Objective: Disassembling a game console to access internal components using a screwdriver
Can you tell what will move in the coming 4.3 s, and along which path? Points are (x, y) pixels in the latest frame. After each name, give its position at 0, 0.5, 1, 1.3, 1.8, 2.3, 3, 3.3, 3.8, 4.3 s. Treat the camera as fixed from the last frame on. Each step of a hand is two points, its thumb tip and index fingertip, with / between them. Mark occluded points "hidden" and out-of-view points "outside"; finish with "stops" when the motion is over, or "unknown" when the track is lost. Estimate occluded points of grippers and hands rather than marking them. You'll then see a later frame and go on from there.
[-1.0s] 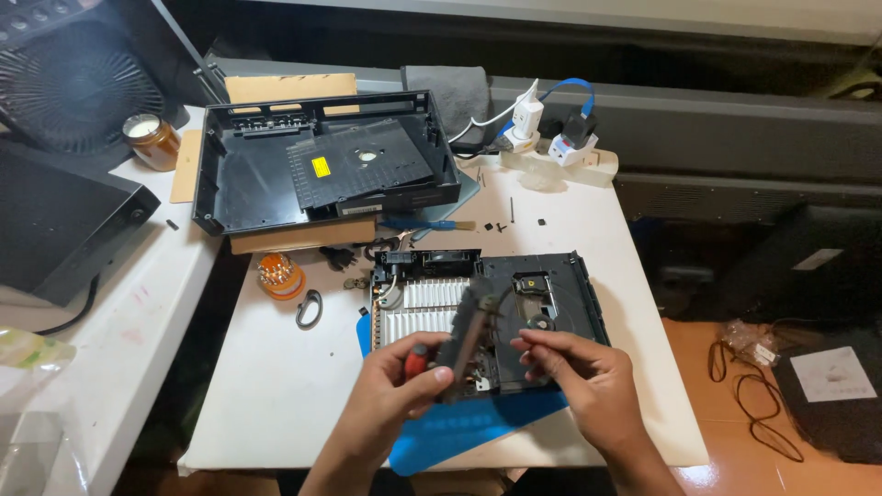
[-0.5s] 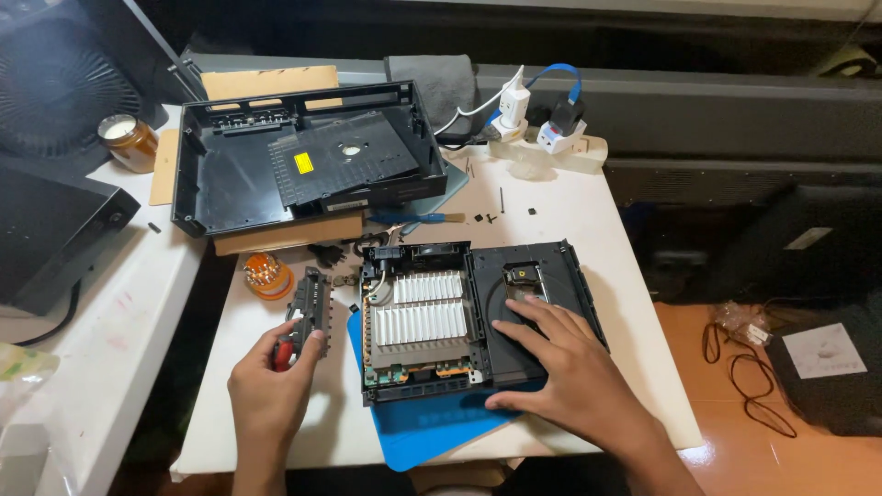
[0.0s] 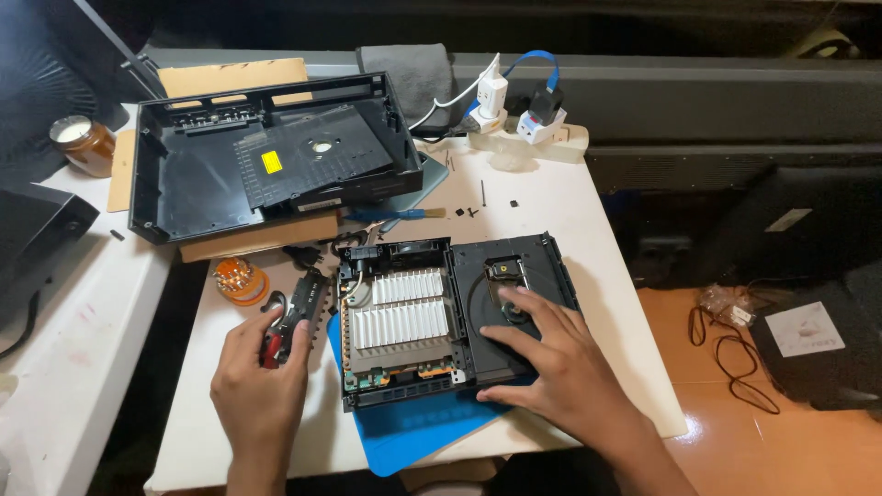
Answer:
red-handled screwdriver: (271, 347) (442, 278) (471, 340) (482, 349) (470, 361) (465, 371) (450, 350) (421, 324) (459, 346) (464, 350)
left hand: (299, 327)/(279, 308) (456, 285)/(461, 268) (511, 355)/(467, 338) (506, 391)/(470, 352) (508, 387)/(460, 359) (505, 388)/(455, 369) (489, 337)/(465, 349) (459, 308)/(440, 336) (488, 339)/(464, 348) (489, 337)/(470, 346)
right hand: (484, 398)/(486, 332) (508, 387)/(506, 311) (559, 383)/(552, 277) (558, 379)/(555, 283) (558, 388)/(563, 288) (567, 378)/(562, 319) (558, 377)/(571, 371) (550, 379)/(560, 347) (585, 331)/(573, 305) (562, 317)/(572, 290)

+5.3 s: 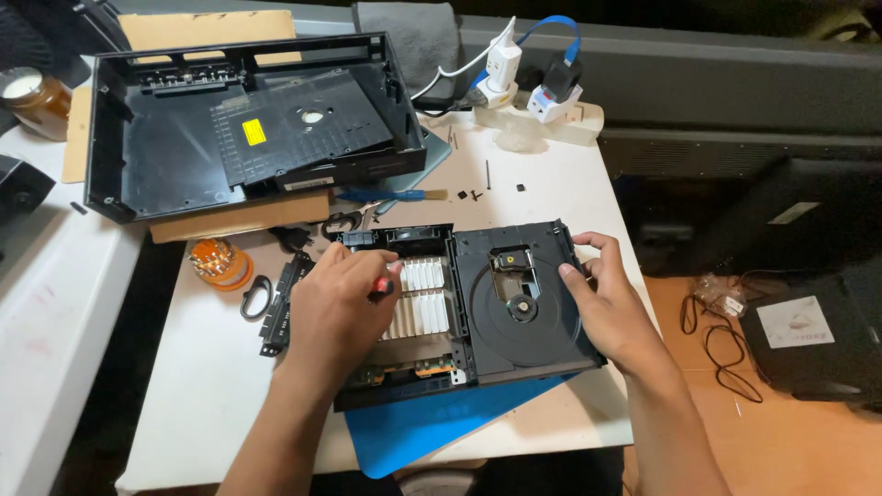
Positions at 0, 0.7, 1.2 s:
red-handled screwdriver: (380, 287) (354, 279) (327, 256)
left hand: (393, 271)/(379, 293) (382, 265)/(379, 278) (346, 260)/(346, 244)
right hand: (563, 270)/(568, 247) (542, 305)/(557, 275) (495, 386)/(491, 361)

